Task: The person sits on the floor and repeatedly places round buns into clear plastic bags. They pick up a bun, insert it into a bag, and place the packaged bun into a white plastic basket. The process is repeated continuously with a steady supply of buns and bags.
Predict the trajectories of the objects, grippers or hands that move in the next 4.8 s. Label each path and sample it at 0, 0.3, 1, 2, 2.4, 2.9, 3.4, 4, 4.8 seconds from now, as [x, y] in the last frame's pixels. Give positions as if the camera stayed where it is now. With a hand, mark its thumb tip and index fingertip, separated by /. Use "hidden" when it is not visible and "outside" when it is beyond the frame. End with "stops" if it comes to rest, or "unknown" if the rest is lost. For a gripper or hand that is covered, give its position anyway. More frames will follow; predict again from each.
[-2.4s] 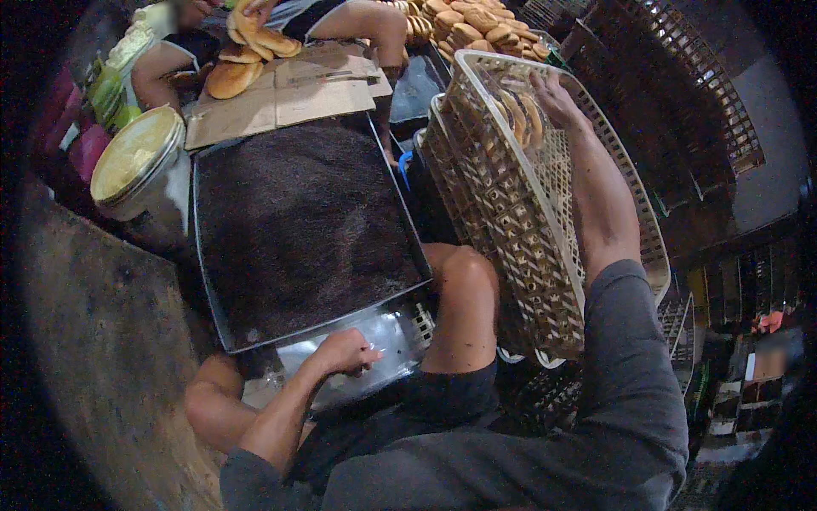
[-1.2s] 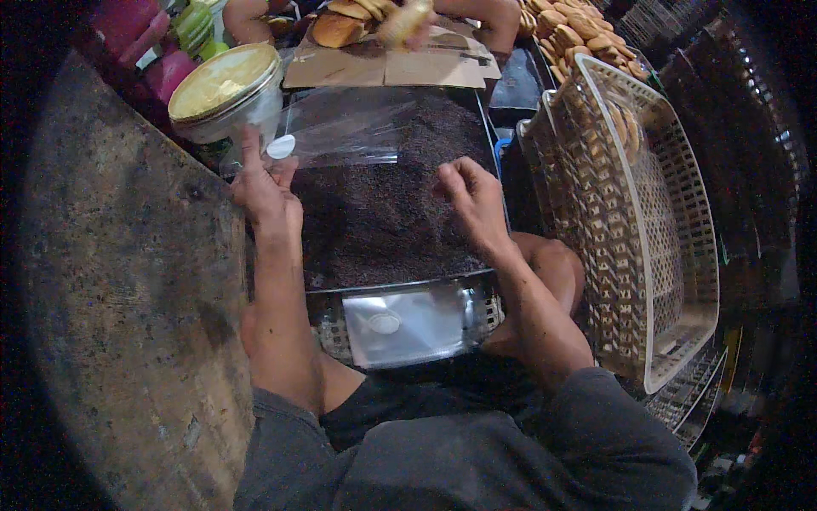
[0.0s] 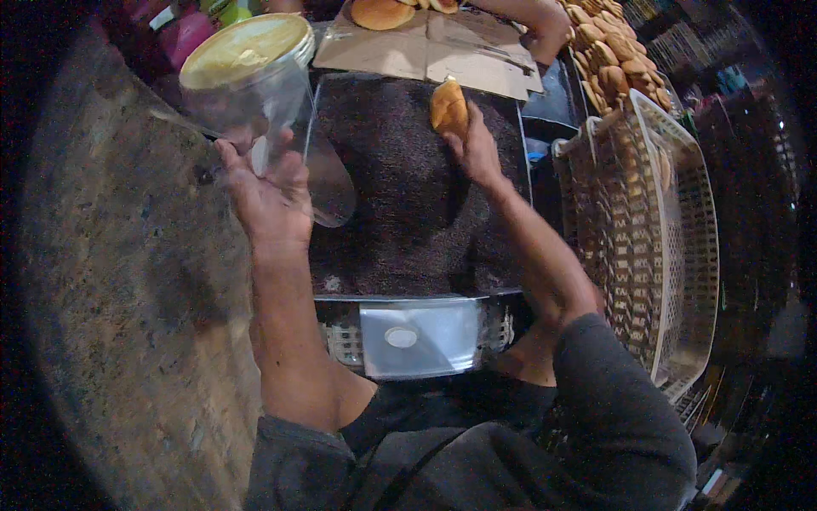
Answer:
folded bun with chocolate sprinkles: [448, 109] [461, 125] [471, 177] [692, 175] [672, 184] stops
clear plastic bag with white label: [283, 160] [331, 125] [436, 168] [691, 174] [672, 184] stops
clear plastic bag with white label: [419, 337] [419, 337] [419, 337] [427, 340] [455, 338] [422, 166] [465, 196] [267, 124] [248, 132]
left hand: [223, 144]/[259, 135] [221, 137]/[265, 115] [367, 156]/[399, 137] [447, 345]/[416, 328] [452, 324]/[432, 331] [326, 154]/[373, 169] [370, 148]/[383, 149] [237, 122]/[265, 117] [229, 130]/[248, 128]
right hand: [450, 129]/[466, 106] [476, 129]/[493, 123] [514, 164]/[526, 138] [690, 174]/[706, 168] [647, 97]/[649, 83] [458, 177]/[461, 170] [495, 216]/[494, 209] [520, 189]/[537, 179] [400, 266]/[418, 269]

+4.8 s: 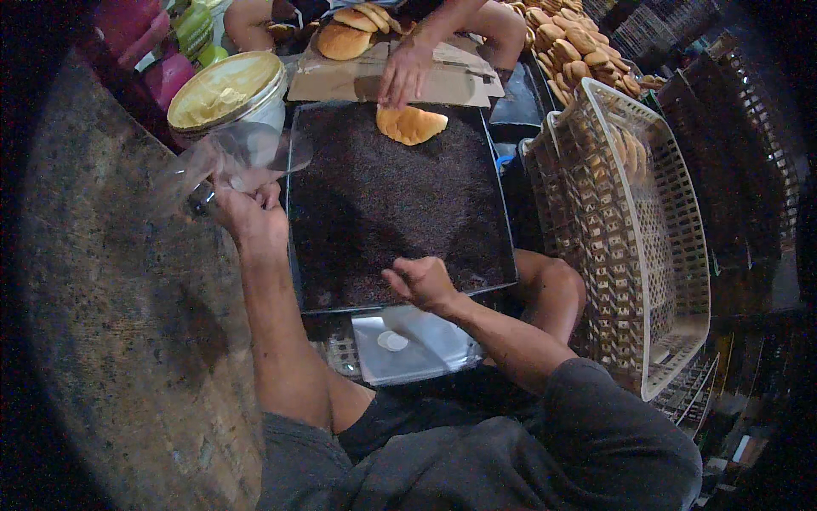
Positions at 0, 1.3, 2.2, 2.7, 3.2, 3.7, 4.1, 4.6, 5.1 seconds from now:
folded bun with chocolate sprinkles: [410, 124] [435, 120] [391, 161] [684, 124] [654, 166] stops
clear plastic bag with white label: [236, 164] [294, 145] [398, 169] [687, 127] [655, 166] stops
clear plastic bag with white label: [411, 342] [411, 342] [411, 342] [411, 342] [433, 340] [380, 180] [417, 187] [347, 174] [339, 142]
left hand: [219, 164]/[236, 162] [204, 163]/[228, 148] [333, 177]/[362, 169] [443, 289]/[427, 295] [445, 350]/[420, 349] [388, 189]/[383, 205] [336, 180]/[351, 181] [248, 146]/[279, 148] [235, 154]/[260, 138]
right hand: [385, 276]/[402, 277] [449, 135]/[458, 128] [449, 196]/[465, 174] [668, 110]/[686, 103] [661, 137]/[665, 130] [372, 185]/[385, 167] [458, 219]/[461, 206] [482, 196]/[485, 198] [455, 178]/[488, 159]

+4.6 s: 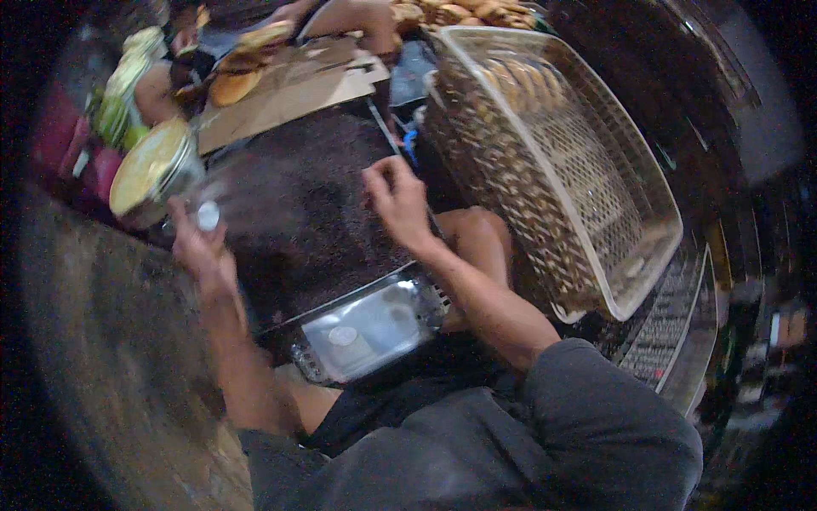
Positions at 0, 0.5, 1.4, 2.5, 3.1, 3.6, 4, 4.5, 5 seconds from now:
folded bun with chocolate sprinkles: hidden [303, 135] [308, 145] [274, 166] [424, 19] [563, 84] stops
clear plastic bag with white label: [249, 198] [242, 175] [238, 194] [271, 174] [424, 19] [563, 84] stops
clear plastic bag with white label: [366, 331] [366, 331] [366, 331] [366, 331] [366, 331] [384, 334] [283, 202] [332, 203] [254, 184]
left hand: [166, 204]/[194, 197] [161, 214]/[179, 195] [148, 218]/[177, 195] [232, 200]/[251, 182] [350, 240]/[346, 253] [397, 326]/[373, 330] [318, 201]/[314, 219] [290, 204]/[302, 205] [190, 203]/[208, 203]
right hand: [367, 174]/[374, 175] [350, 168]/[373, 139] [333, 164]/[332, 144] [301, 200]/[301, 181] [444, 49]/[454, 19] [526, 24]/[535, 12] [296, 211]/[300, 192] [377, 214]/[378, 207] [338, 259]/[345, 257]

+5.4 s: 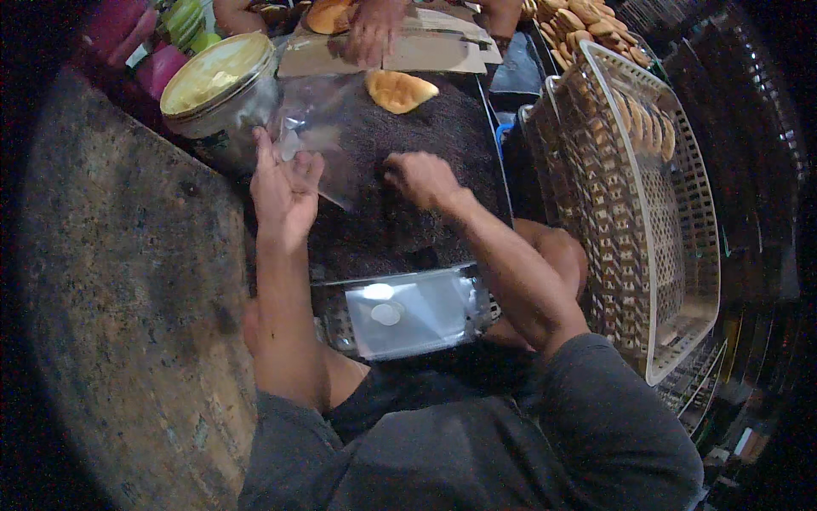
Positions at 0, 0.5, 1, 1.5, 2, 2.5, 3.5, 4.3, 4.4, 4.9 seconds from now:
folded bun with chocolate sprinkles: [400, 91] [397, 95] [414, 96] [437, 125] [374, 131] [648, 110] [670, 140] stops
clear plastic bag with white label: [319, 138] [326, 173] [276, 134] [403, 127] [374, 137] [647, 109] [670, 140] stops
clear plastic bag with white label: [408, 314] [408, 314] [408, 314] [408, 314] [408, 314] [408, 314] [372, 155] [435, 178] [398, 166] [295, 128]
left hand: [257, 133]/[284, 130] [206, 138]/[261, 131] [202, 150]/[243, 145] [288, 132]/[326, 116] [345, 150]/[361, 144] [448, 263]/[420, 266] [304, 148]/[300, 146] [363, 161]/[412, 172] [344, 141]/[361, 148] [216, 151]/[248, 138]
right hand: [390, 175]/[391, 165] [398, 91]/[391, 71] [436, 99]/[449, 92] [502, 114]/[502, 82] [404, 166]/[421, 111] [667, 137]/[689, 121] [424, 164]/[426, 168] [441, 188]/[434, 182] [447, 197]/[442, 197] [391, 171]/[387, 161]

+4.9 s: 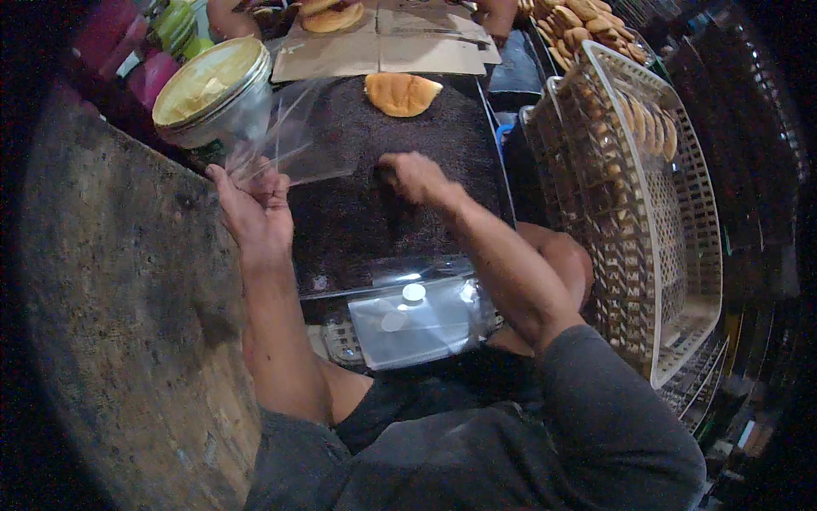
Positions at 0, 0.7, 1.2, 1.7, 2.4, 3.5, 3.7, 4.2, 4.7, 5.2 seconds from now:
folded bun with chocolate sprinkles: [402, 93] [397, 89] [422, 95] [475, 123] [364, 175] [623, 176] [645, 179] stops
clear plastic bag with white label: [291, 138] [302, 180] [290, 155] [358, 139] [357, 176] [620, 176] [645, 179] stops
clear plastic bag with white label: [428, 294] [428, 294] [428, 294] [428, 294] [428, 294] [461, 245] [434, 199] [445, 194] [339, 133] [303, 132]
left hand: [210, 166]/[242, 151] [205, 176]/[230, 172] [197, 174]/[235, 165] [233, 152]/[276, 135] [351, 171]/[353, 163] [474, 274]/[450, 285] [463, 241]/[435, 257] [371, 162]/[379, 170] [238, 122]/[259, 131] [220, 144]/[252, 137]
right hand: [390, 177]/[386, 167] [374, 101]/[369, 93] [440, 118]/[443, 97] [529, 103]/[496, 92] [393, 206]/[378, 151] [614, 120]/[631, 98] [465, 212]/[476, 187] [500, 211]/[494, 213] [458, 166]/[468, 157] [450, 106]/[458, 103]

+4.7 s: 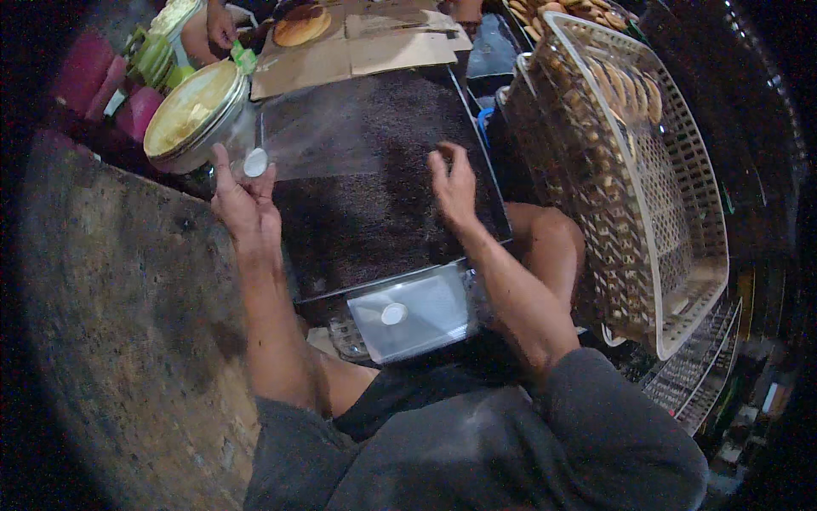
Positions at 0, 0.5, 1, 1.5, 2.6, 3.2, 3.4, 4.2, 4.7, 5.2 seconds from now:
folded bun with chocolate sprinkles: hidden hidden hidden outside [378, 101] [358, 112] [386, 112] [409, 110] [461, 129] [354, 125]
clear plastic bag with white label: [313, 141] [275, 146] [263, 127] [298, 134] [260, 148] [259, 159] [262, 154] [276, 131] [331, 142] [350, 131]
left hand: [217, 145]/[239, 150] [203, 168]/[231, 157] [214, 163]/[246, 154] [229, 150]/[265, 143] [187, 178]/[211, 182] [179, 187]/[203, 196] [193, 178]/[219, 185] [218, 153]/[245, 142] [230, 147]/[267, 148] [300, 149]/[325, 131]
right hand: [435, 155]/[445, 145] [423, 98]/[432, 94] [438, 117]/[439, 108] [497, 127]/[499, 126] [376, 87]/[373, 67] [379, 106]/[379, 81] [413, 129]/[415, 101] [419, 137]/[435, 126] [493, 89]/[482, 92] [413, 138]/[426, 93]

